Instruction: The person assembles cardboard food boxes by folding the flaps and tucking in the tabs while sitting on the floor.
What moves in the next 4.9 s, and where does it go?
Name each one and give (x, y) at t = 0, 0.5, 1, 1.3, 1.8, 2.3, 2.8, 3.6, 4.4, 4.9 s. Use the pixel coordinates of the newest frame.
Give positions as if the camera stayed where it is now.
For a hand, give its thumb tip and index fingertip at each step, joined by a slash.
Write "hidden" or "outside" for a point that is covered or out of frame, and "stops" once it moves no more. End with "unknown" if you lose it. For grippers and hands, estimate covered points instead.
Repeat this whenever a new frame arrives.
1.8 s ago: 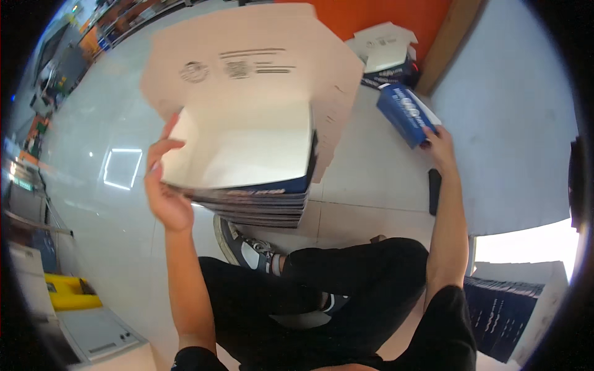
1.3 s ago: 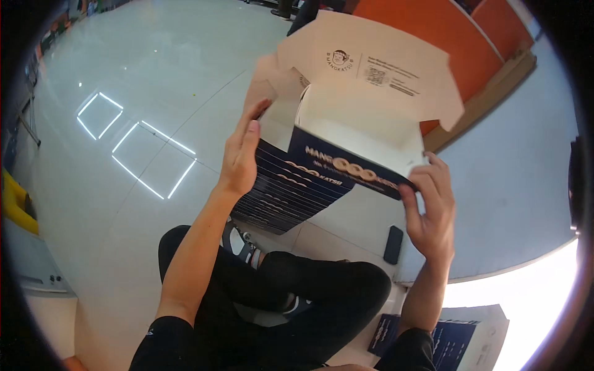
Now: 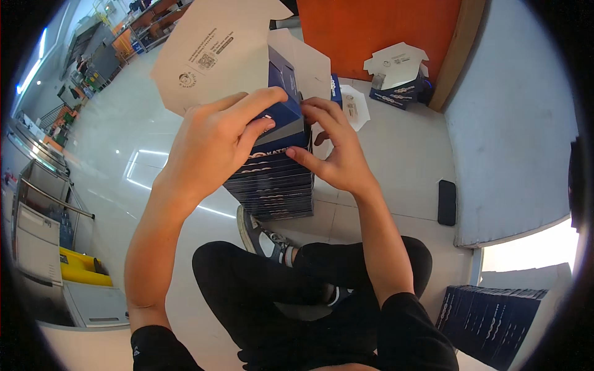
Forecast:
tall stack of nested navy food boxes: (277, 181) (280, 187) (280, 179) (270, 175) (279, 178) (284, 182) (292, 182) (298, 184) (295, 180) (290, 187)
navy cardboard food box: (246, 88) (256, 107) (248, 99) (232, 93) (249, 99) (255, 98) (259, 104) (264, 110) (248, 121) (239, 144)
left hand: (268, 123)/(277, 99) (280, 132)/(292, 112) (265, 128)/(275, 107) (248, 116)/(258, 93) (268, 126)/(279, 106) (294, 128)/(298, 118) (302, 134)/(303, 128) (294, 149)/(302, 142) (262, 118)/(274, 113) (249, 143)/(264, 133)
right hand: (289, 154)/(300, 123) (299, 148)/(311, 129) (289, 151)/(294, 114) (268, 152)/(274, 104) (279, 151)/(296, 119) (285, 153)/(302, 125) (299, 156)/(311, 134) (301, 159)/(311, 138) (296, 143)/(293, 135) (290, 159)/(286, 150)

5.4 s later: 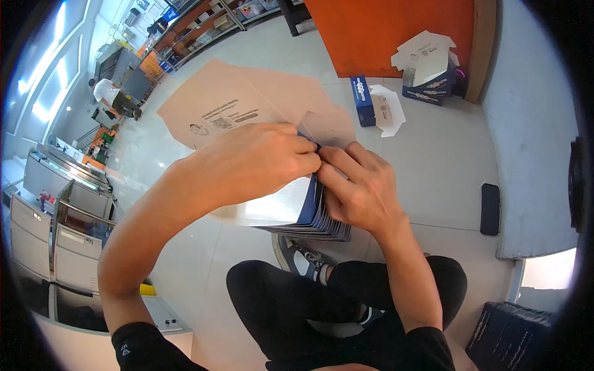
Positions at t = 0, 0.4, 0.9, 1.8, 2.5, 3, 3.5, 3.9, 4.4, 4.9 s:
tall stack of nested navy food boxes: (316, 223) (312, 215) (298, 216) (292, 210) (290, 209) (291, 210) (327, 197) (291, 206) (287, 216) (285, 210)
navy cardboard food box: (265, 172) (286, 160) (275, 156) (280, 155) (276, 155) (279, 155) (292, 168) (278, 149) (240, 173) hidden
navy cardboard food box: (371, 103) (371, 103) (371, 103) (371, 103) (371, 103) (371, 103) (413, 116) (470, 80) (279, 123) (265, 137)
left hand: (289, 170)/(299, 163) (320, 154)/(328, 144) (219, 156)/(225, 139) (209, 162)/(234, 138) (219, 185)/(231, 154) (199, 196)/(211, 162) (195, 205)/(220, 170) (215, 190)/(227, 160) (233, 177)/(230, 157) (226, 183)/(225, 162)
right hand: (326, 180)/(324, 172) (343, 167)/(337, 147) (343, 159)/(325, 135) (341, 146)/(324, 136) (342, 143)/(332, 115) (393, 113)/(394, 108) (377, 105)/(379, 107) (479, 112)/(475, 104) (339, 146)/(345, 121) (320, 165)/(335, 146)

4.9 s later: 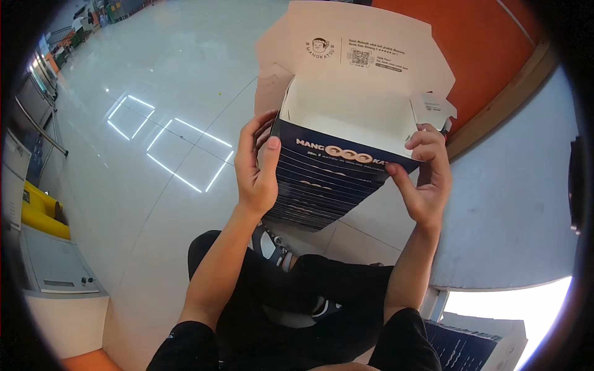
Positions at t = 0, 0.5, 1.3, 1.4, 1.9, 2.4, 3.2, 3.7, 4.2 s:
tall stack of nested navy food boxes: (316, 190) (336, 206) (349, 202) (351, 204) (359, 215) (361, 209) (367, 212) (370, 214) (372, 212)
navy cardboard food box: (348, 116) (350, 112) (344, 114) (345, 116) (346, 122) (353, 117) (339, 135) (344, 138) (344, 144)
left hand: (273, 137)/(269, 112) (381, 165)/(405, 139) (368, 161)/(391, 155) (370, 166)/(394, 158) (367, 177)/(383, 167) (372, 161)/(388, 158) (369, 142)/(379, 141) (376, 149)/(386, 148) (379, 152)/(384, 153)
right hand: (386, 167)/(412, 160) (366, 164)/(411, 119) (361, 182)/(376, 173) (363, 183)/(378, 174) (365, 184)/(385, 177) (365, 189)/(384, 175) (369, 181)/(381, 163) (376, 166)/(387, 162) (393, 163)/(394, 143)

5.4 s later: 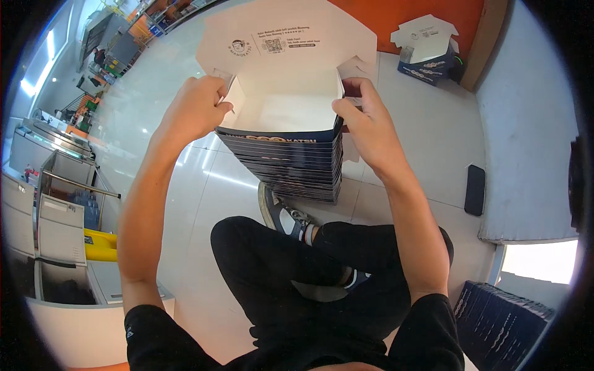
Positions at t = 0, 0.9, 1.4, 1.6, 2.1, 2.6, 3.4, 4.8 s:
tall stack of nested navy food boxes: (292, 169) (306, 160) (254, 212) (293, 173) (282, 141) (277, 173) (281, 189) (299, 176)
navy cardboard food box: (283, 102) (244, 121) (170, 161) (234, 127) (280, 55) (258, 104) hidden hidden
navy cardboard food box: (429, 48) (429, 48) (433, 58) (451, 90) (480, 148) (430, 41) (139, 139) (277, 115)
navy cardboard food box: hidden hidden hidden hidden (375, 186) (375, 186) (375, 186) (472, 33)
small pile of navy food boxes: (421, 72) (421, 72) (423, 78) (434, 108) (467, 173) stops
left hand: (227, 104)/(217, 100) (174, 134)/(192, 125) (206, 181)/(213, 177) (215, 167)/(222, 161) (243, 92)/(242, 68) (251, 146)/(251, 139) (246, 158)/(242, 148) (242, 163)/(239, 157)
right hand: (334, 101)/(339, 87) (440, 100)/(444, 91) (415, 80)/(414, 82) (425, 117)/(423, 111) (484, 168)/(486, 159) (482, 141)/(486, 122) (277, 144)/(256, 131) (473, 76)/(459, 61)

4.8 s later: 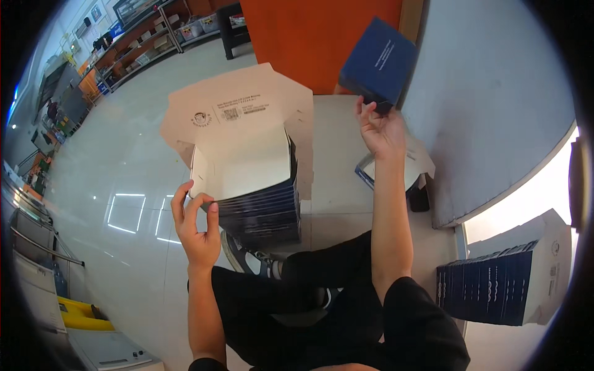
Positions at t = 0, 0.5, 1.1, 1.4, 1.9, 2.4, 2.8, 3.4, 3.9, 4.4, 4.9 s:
tall stack of nested navy food boxes: (260, 213) (259, 216) (256, 217) (250, 236) (259, 216) (269, 215) (267, 222) (277, 224) (263, 219) (260, 211) (261, 206)
navy cardboard food box: (379, 67) (252, 142) (221, 150) (209, 160) (225, 143) (251, 155) (240, 146) (249, 161) (253, 159) (250, 157) (249, 148)
left hand: (213, 208)/(209, 204) (201, 207)/(198, 195) (206, 198)/(177, 179) (286, 182)/(281, 135) (264, 155)/(270, 128) (264, 172)/(276, 149) (277, 178)/(276, 170) (279, 192)/(282, 190) (267, 145)/(282, 136) (261, 146)/(269, 143) (262, 140)/(270, 137)
right hand: (386, 99)/(373, 91) (307, 155)/(326, 140) (270, 177)/(274, 159) (273, 176)/(290, 117) (277, 163)/(289, 138) (289, 184)/(297, 167) (290, 194)/(293, 176) (294, 197)/(292, 182) (303, 183)/(295, 178) (296, 168)/(289, 167) (295, 162)/(291, 159)

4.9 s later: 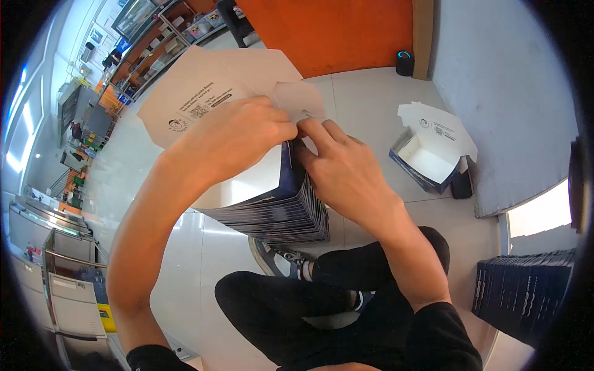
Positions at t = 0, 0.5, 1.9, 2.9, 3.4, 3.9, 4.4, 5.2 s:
tall stack of nested navy food boxes: (278, 215) (279, 216) (291, 232) (278, 240) (278, 240) (267, 233) stops
navy cardboard food box: (241, 162) (244, 162) (243, 167) (246, 182) (255, 179) (261, 160) (266, 151) (256, 163)
left hand: (269, 140)/(279, 134) (264, 138)/(278, 137) (273, 210)/(282, 186) (245, 227)/(249, 210) (260, 224)/(263, 215) (214, 153)/(207, 148) (213, 154)/(211, 141) (214, 169)/(209, 157)
right hand: (312, 161)/(308, 157) (306, 164)/(308, 160) (309, 220)/(306, 204) (279, 164)/(310, 165) (306, 165)/(323, 164) (310, 158)/(320, 172) (319, 147)/(332, 154) (303, 160)/(307, 168)

